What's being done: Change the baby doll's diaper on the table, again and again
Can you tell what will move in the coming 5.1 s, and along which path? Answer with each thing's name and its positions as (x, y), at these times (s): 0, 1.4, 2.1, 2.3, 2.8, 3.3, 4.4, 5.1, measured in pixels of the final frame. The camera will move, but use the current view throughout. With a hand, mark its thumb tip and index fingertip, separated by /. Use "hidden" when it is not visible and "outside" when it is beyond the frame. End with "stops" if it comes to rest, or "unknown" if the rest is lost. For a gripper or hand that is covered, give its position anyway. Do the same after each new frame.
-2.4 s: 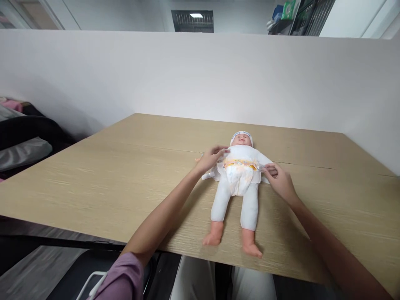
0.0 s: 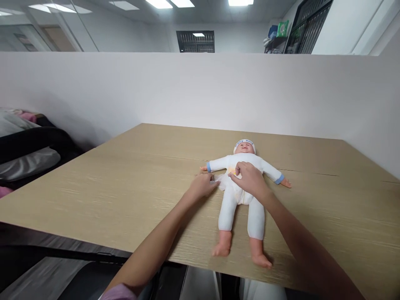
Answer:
left hand: (217, 182)/(212, 185) (228, 176)/(229, 177) (242, 202)/(232, 202) (240, 200)/(231, 203) (239, 201)/(234, 203) (239, 196)/(227, 189) (236, 190)/(232, 192) (232, 188)/(240, 174)
right hand: (232, 173)/(237, 175) (246, 169)/(247, 170) (245, 203)/(250, 205) (247, 204)/(248, 205) (247, 208)/(245, 204) (250, 199)/(257, 197) (250, 196)/(254, 201) (257, 187)/(251, 172)

